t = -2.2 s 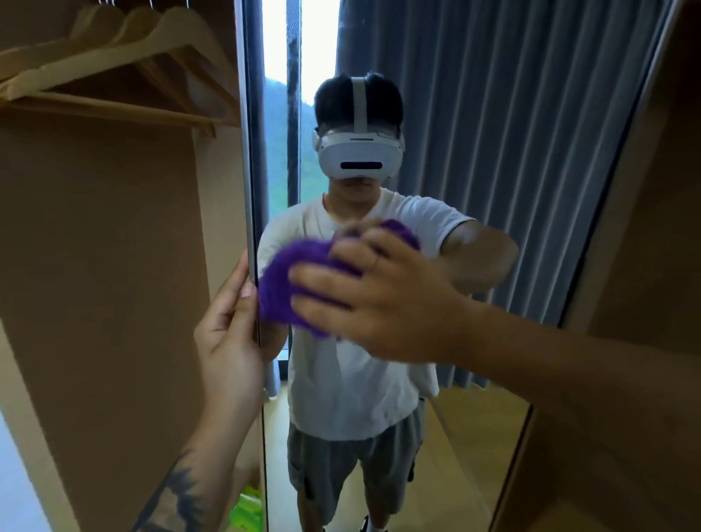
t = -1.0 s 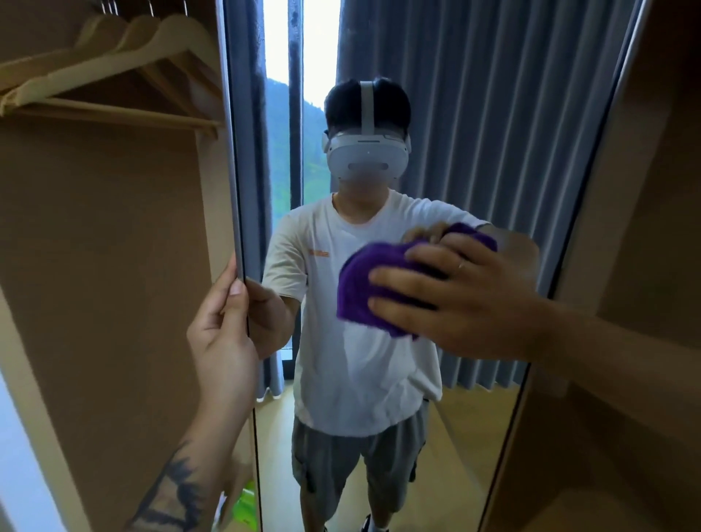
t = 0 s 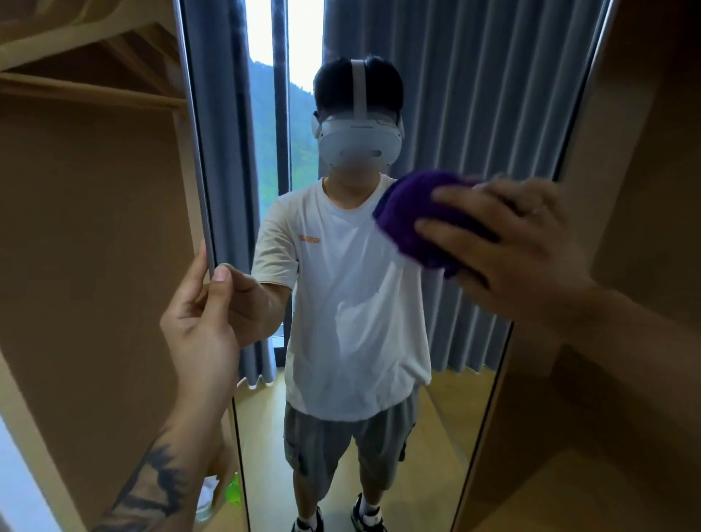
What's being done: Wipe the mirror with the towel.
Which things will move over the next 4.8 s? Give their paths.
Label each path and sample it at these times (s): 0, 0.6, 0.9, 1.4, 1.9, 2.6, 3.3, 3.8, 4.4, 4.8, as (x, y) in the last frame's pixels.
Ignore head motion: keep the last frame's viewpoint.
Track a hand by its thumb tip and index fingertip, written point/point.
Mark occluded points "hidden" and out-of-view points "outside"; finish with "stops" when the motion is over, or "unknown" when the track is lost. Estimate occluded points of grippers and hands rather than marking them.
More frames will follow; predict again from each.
purple towel: (438, 219) (415, 313) (446, 252) (421, 348) (386, 331) (323, 341) (281, 339) (277, 335) (282, 346) (296, 370)
left hand: (223, 273)/(199, 246) (222, 273)/(198, 244) (221, 276)/(200, 246) (221, 275)/(200, 246) (220, 277)/(200, 248) (217, 292)/(202, 261) (214, 308)/(208, 278) (219, 333)/(223, 302) (222, 347)/(228, 317) (221, 354)/(227, 326)
right hand: (443, 253)/(426, 217) (424, 329)/(396, 321) (451, 282)/(431, 257) (433, 372)/(405, 367) (397, 347)/(368, 337) (332, 367)/(302, 354) (287, 360)/(260, 344) (279, 354)/(257, 338) (282, 373)/(265, 350) (302, 396)/(278, 375)

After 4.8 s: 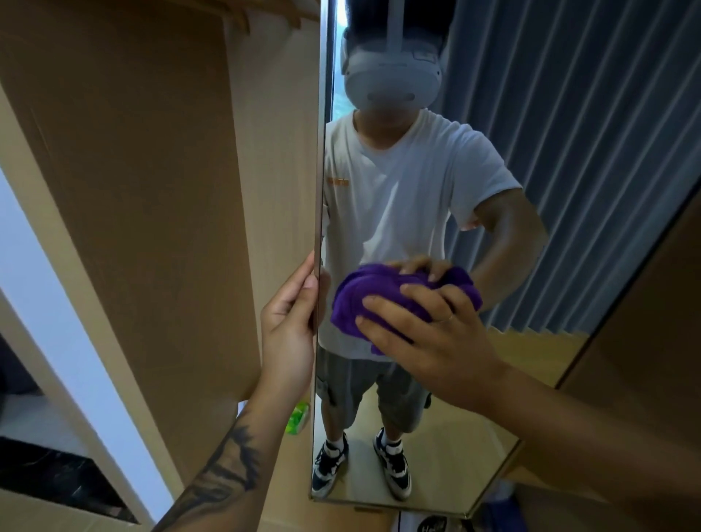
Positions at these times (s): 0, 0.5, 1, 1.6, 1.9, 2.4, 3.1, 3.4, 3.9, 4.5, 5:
purple towel: (390, 304) (423, 330) (460, 318) (507, 336) (533, 297) (498, 359) (503, 358) (491, 370) (460, 367) (377, 364) (367, 353)
left hand: (314, 283)/(316, 255) (313, 281)/(317, 262) (310, 286)/(322, 274) (309, 286)/(337, 283) (316, 297)/(337, 290) (314, 306)/(313, 289) (317, 340)/(315, 326) (316, 344)/(317, 332) (315, 352)/(316, 333) (312, 361)/(319, 342) (312, 363)/(315, 341)
right hand: (397, 330)/(371, 308) (425, 357)/(400, 341) (464, 345)/(439, 322) (509, 358)/(484, 336) (536, 319)/(523, 292) (506, 390)/(478, 366) (504, 380)/(480, 357) (492, 391)/(468, 371) (454, 391)/(441, 371) (373, 386)/(358, 366) (364, 373)/(354, 352)

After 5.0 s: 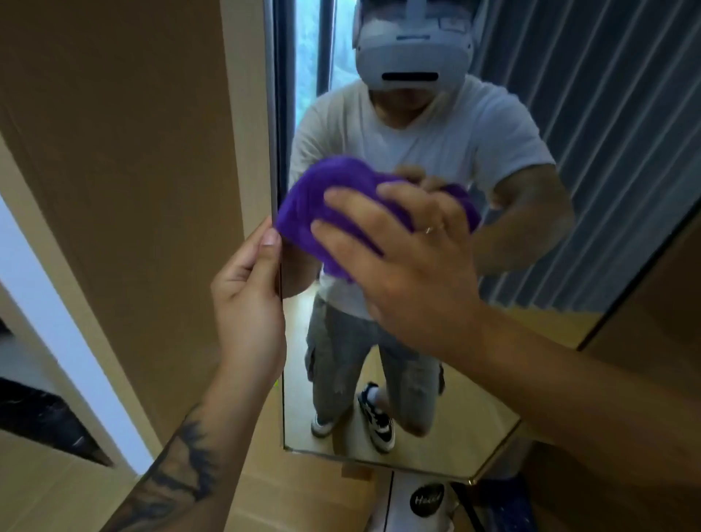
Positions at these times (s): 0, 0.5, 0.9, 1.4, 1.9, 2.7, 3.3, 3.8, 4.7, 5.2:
purple towel: (353, 215) (350, 272) (334, 302) (347, 310) (458, 293) (493, 310) (476, 334) (473, 340) (342, 334) (319, 290)
left hand: (276, 236)/(285, 213) (281, 244)/(279, 213) (285, 274)/(280, 239) (284, 279)/(282, 265) (282, 291)/(274, 260) (280, 303)/(270, 272) (280, 306)/(269, 276) (278, 311)/(268, 283) (281, 317)/(274, 289) (285, 337)/(282, 302)
right hand: (346, 244)/(333, 213) (344, 304)/(324, 269) (346, 320)/(316, 304) (370, 332)/(336, 314) (462, 318)/(441, 277) (491, 336)/(477, 295) (485, 361)/(466, 326) (466, 366)/(457, 329) (357, 357)/(335, 332) (342, 311)/(307, 278)

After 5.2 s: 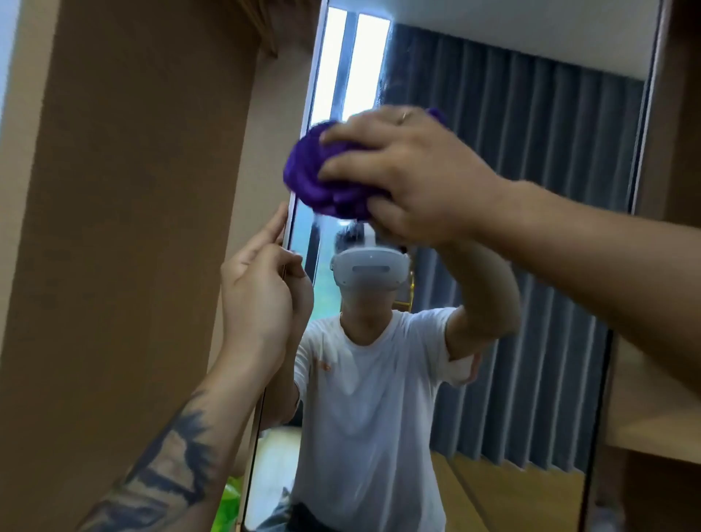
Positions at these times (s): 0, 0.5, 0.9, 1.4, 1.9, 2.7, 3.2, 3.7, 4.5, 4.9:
purple towel: (342, 170) (383, 178) (374, 214) (331, 279) (377, 315) (416, 361) (450, 362) (486, 335) (494, 387) (471, 428)
left hand: (287, 262)/(294, 205) (284, 282)/(290, 220) (279, 299)/(284, 235) (282, 331)/(278, 261) (284, 320)/(274, 267) (305, 318)/(273, 271) (303, 317)/(269, 270) (302, 312)/(265, 266) (301, 317)/(268, 272) (280, 319)/(263, 276)
right hand: (367, 193)/(328, 167) (391, 216)/(362, 186) (384, 252)/(356, 223) (347, 313)/(318, 288) (402, 336)/(368, 321) (434, 385)/(399, 368) (475, 392)/(435, 371) (506, 365)/(472, 342) (519, 418)/(479, 394) (482, 458)/(455, 443)

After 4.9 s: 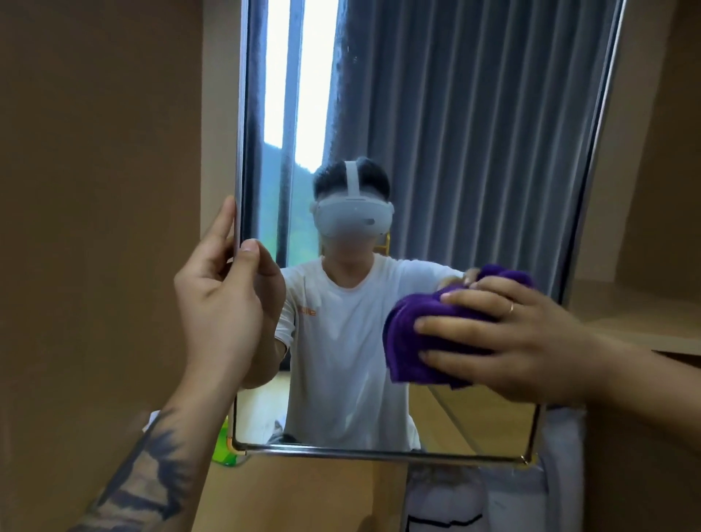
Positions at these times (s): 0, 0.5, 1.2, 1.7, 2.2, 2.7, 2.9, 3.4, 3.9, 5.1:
purple towel: (440, 335) (402, 276) (350, 306) (311, 272) (308, 202) (296, 277) (303, 286) (319, 277) (331, 337) (398, 335)
left hand: (246, 244)/(224, 201) (239, 249)/(224, 209) (239, 262)/(231, 221) (238, 270)/(233, 229) (212, 270)/(234, 242) (191, 277)/(237, 255) (191, 279)/(235, 256) (213, 288)/(238, 265) (220, 295)/(226, 266) (235, 301)/(226, 270)
right hand: (450, 360)/(425, 349) (416, 302)/(391, 279) (360, 320)/(337, 308) (330, 291)/(302, 276) (319, 237)/(298, 200) (306, 303)/(278, 277) (320, 309)/(289, 287) (329, 309)/(306, 280) (336, 354)/(314, 340) (405, 361)/(378, 347)

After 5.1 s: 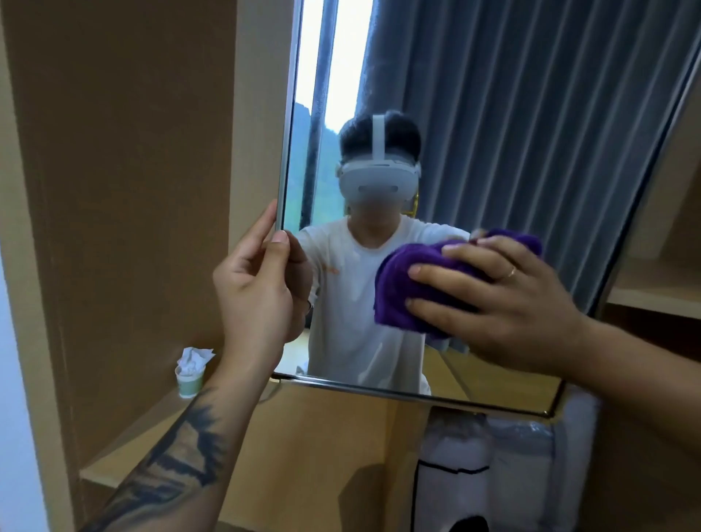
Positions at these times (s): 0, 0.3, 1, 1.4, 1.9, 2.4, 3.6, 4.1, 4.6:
purple towel: (436, 283) (450, 297) (512, 257) (504, 281) (482, 353) (480, 319) (377, 322) (359, 289) (336, 336)
left hand: (278, 236)/(269, 205) (280, 234)/(268, 202) (282, 237)/(268, 207) (280, 238)/(267, 207) (282, 240)/(266, 206) (280, 244)/(267, 208) (274, 258)/(263, 225) (274, 262)/(265, 224) (276, 269)/(272, 231)
right hand: (441, 308)/(415, 293) (451, 321)/(427, 305) (506, 291)/(492, 259) (497, 315)/(481, 287) (477, 386)/(456, 367) (479, 342)/(461, 320) (382, 337)/(362, 323) (355, 314)/(348, 285) (329, 360)/(312, 338)

